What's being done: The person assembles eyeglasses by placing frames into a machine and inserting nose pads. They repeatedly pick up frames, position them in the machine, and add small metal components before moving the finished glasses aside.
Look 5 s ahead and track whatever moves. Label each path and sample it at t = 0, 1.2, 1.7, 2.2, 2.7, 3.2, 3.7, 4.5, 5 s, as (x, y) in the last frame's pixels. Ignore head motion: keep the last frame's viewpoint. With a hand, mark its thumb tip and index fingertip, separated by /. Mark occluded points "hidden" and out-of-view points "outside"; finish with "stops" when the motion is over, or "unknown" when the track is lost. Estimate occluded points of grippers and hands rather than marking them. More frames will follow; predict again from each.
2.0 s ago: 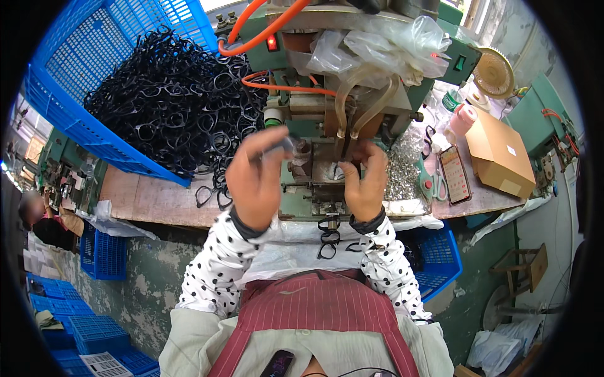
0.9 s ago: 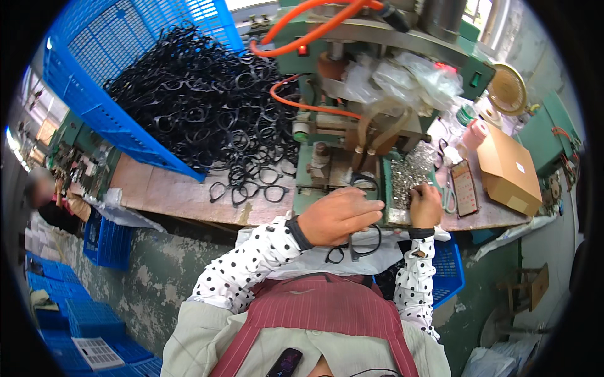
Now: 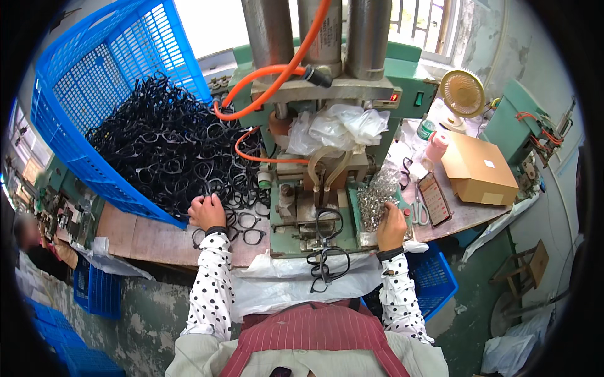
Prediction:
black eyeglass frame: (210, 200) (262, 174) (333, 245) (339, 242) (338, 243) (338, 243) (342, 258) hidden hidden
black eyeglass frame: (249, 228) (249, 228) (249, 228) (249, 228) (249, 228) (253, 217) (323, 242) (341, 244) (337, 243)
left hand: (214, 196)/(210, 200) (260, 177)/(267, 172) (324, 251)/(343, 242) (331, 254)/(345, 241) (238, 208)/(229, 212) (255, 210)/(251, 204) (330, 253)/(338, 241) (332, 258)/(350, 246) (241, 229)/(237, 229)
right hand: (387, 211)/(387, 204) (323, 203)/(339, 187) (377, 192)/(388, 181) (386, 206)/(388, 204) (391, 206)/(391, 202) (361, 202)/(360, 194) (328, 207)/(342, 187) (389, 215)/(393, 214) (392, 208)/(394, 208)

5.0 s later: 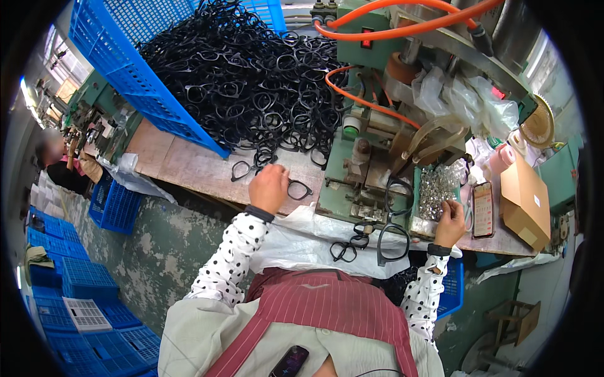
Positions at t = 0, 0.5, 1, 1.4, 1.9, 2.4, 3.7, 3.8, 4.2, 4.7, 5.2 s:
black eyeglass frame: (395, 220) (395, 220) (395, 220) (388, 249) hidden hidden hidden hidden hidden hidden hidden
black eyeglass frame: (287, 186) (293, 177) (308, 162) (376, 211) (390, 221) (388, 222) (388, 222) (388, 222) hidden hidden hidden
black eyeglass frame: hidden hidden hidden hidden hidden hidden (319, 158) (334, 162) (346, 120) (348, 117) (386, 224)
left hand: (290, 173)/(285, 171) (293, 164)/(289, 170) (317, 159)/(314, 154) (369, 223)/(394, 215) (384, 227)/(407, 221) (314, 124)/(321, 114) (321, 156)/(322, 144) (342, 157)/(346, 144) (353, 121)/(360, 114) (352, 122)/(359, 114) (379, 230)/(405, 226)
right hand: (446, 202)/(448, 203) (445, 199)/(447, 194) (409, 184)/(413, 173) (395, 172)/(419, 154) (436, 212)/(442, 208) (445, 199)/(446, 200) (408, 186)/(409, 174) (403, 181)/(409, 168) (392, 173)/(414, 157) (392, 173)/(413, 155) (406, 173)/(428, 154)

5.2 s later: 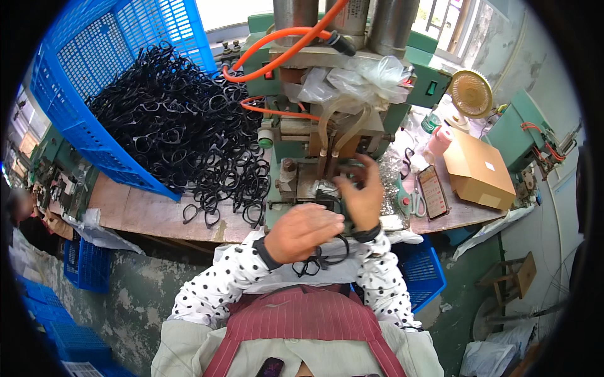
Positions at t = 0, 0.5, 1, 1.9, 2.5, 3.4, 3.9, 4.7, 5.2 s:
black eyeglass frame: hidden hidden hidden (316, 212) (284, 186) (335, 224) (337, 225) (337, 225) (343, 241)
black eyeglass frame: hidden hidden hidden hidden hidden hidden hidden (223, 171) (324, 222)
left hand: (321, 236)/(341, 226) (328, 234)/(343, 221) (212, 162)/(200, 160) (327, 226)/(335, 209) (283, 183)/(284, 167) (330, 234)/(346, 222) (323, 229)/(335, 218) (230, 165)/(225, 161) (335, 231)/(343, 214)
right hand: (338, 179)/(356, 157) (384, 197)/(389, 197) (390, 191)/(391, 190) (357, 182)/(357, 175) (327, 185)/(347, 168) (391, 193)/(398, 187) (390, 192)/(393, 193) (381, 191)/(380, 185) (334, 190)/(351, 173)

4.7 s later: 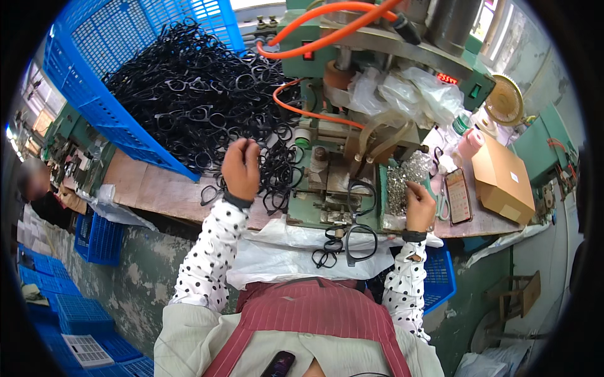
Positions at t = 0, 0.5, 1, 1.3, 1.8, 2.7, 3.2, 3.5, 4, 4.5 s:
black eyeglass frame: (361, 221) (367, 238) hidden hidden hidden hidden hidden hidden hidden hidden
black eyeglass frame: (247, 154) (350, 217) (360, 225) (359, 222) (362, 221) (362, 221) (362, 221) hidden hidden hidden
black eyeglass frame: hidden hidden hidden hidden hidden hidden (270, 160) (293, 138) (343, 206) (360, 221)
left hand: (255, 148)/(251, 144) (362, 229)/(374, 213) (353, 234)/(374, 226) (349, 232)/(375, 225) (291, 150)/(286, 143) (265, 177)/(265, 172) (265, 162)/(266, 158) (299, 145)/(304, 137) (343, 219)/(357, 210) (356, 229)/(371, 219)
right hand: (408, 189)/(409, 183) (365, 185)/(383, 168) (391, 172)/(408, 157) (406, 198)/(413, 191) (413, 190)/(417, 191) (419, 186)/(420, 184) (401, 184)/(403, 178) (363, 179)/(376, 170) (358, 173)/(376, 164) (411, 204)/(417, 203)

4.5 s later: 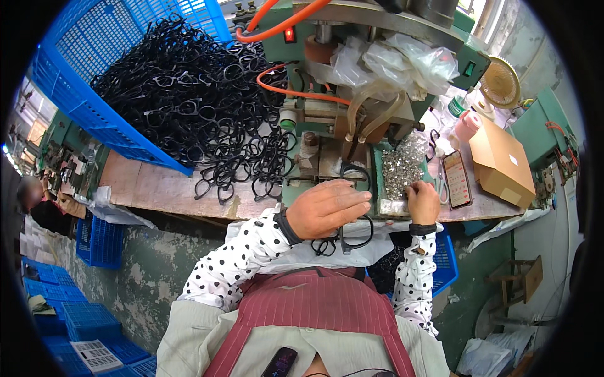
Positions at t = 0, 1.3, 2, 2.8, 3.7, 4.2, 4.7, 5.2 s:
black eyeglass frame: hidden (277, 164) (314, 190) (289, 103) (357, 208) (356, 207) (356, 207) (359, 233)
black eyeglass frame: hidden hidden hidden hidden hidden (273, 183) (319, 180) (343, 204)
left hand: (351, 215)/(366, 204) (277, 160)/(280, 151) (326, 204)/(335, 186) (286, 117)/(291, 107) (347, 217)/(370, 207) (271, 183)/(273, 174) (314, 188)/(327, 171) (350, 221)/(367, 210)
right hand: (408, 188)/(414, 187) (401, 165)/(401, 158) (367, 168)/(370, 158) (347, 157)/(372, 142) (411, 178)/(413, 175) (417, 177)/(419, 174) (412, 169)/(412, 166) (359, 162)/(367, 150)

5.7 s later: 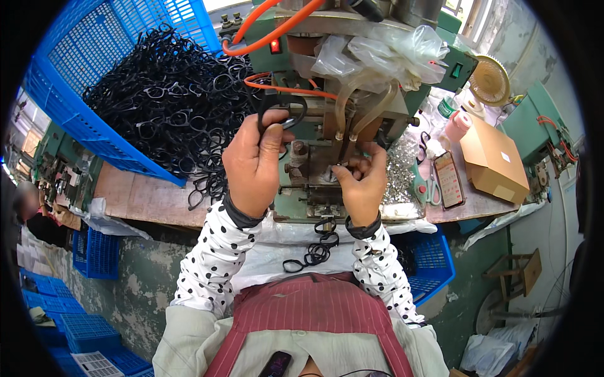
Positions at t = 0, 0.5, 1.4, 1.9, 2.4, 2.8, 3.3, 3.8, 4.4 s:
black eyeglass frame: (281, 113) (293, 144) (349, 212) (349, 212) (349, 212) (355, 232) hidden hidden hidden
black eyeglass frame: hidden hidden hidden hidden (297, 182) (336, 207) (351, 213) stops
left hand: (276, 127)/(281, 117) (291, 158)/(299, 141) (338, 226)/(353, 208) (243, 161)/(238, 160) (285, 181)/(290, 173) (340, 219)/(354, 208) (340, 223)/(362, 216) (345, 231)/(359, 217) (255, 180)/(255, 174)
right hand: (337, 167)/(360, 145) (340, 165)/(366, 144) (397, 181)/(401, 180) (406, 181)/(407, 177) (375, 174)/(376, 167) (345, 172)/(359, 152) (395, 168)/(406, 158) (402, 176)/(405, 176) (405, 173)/(408, 175)

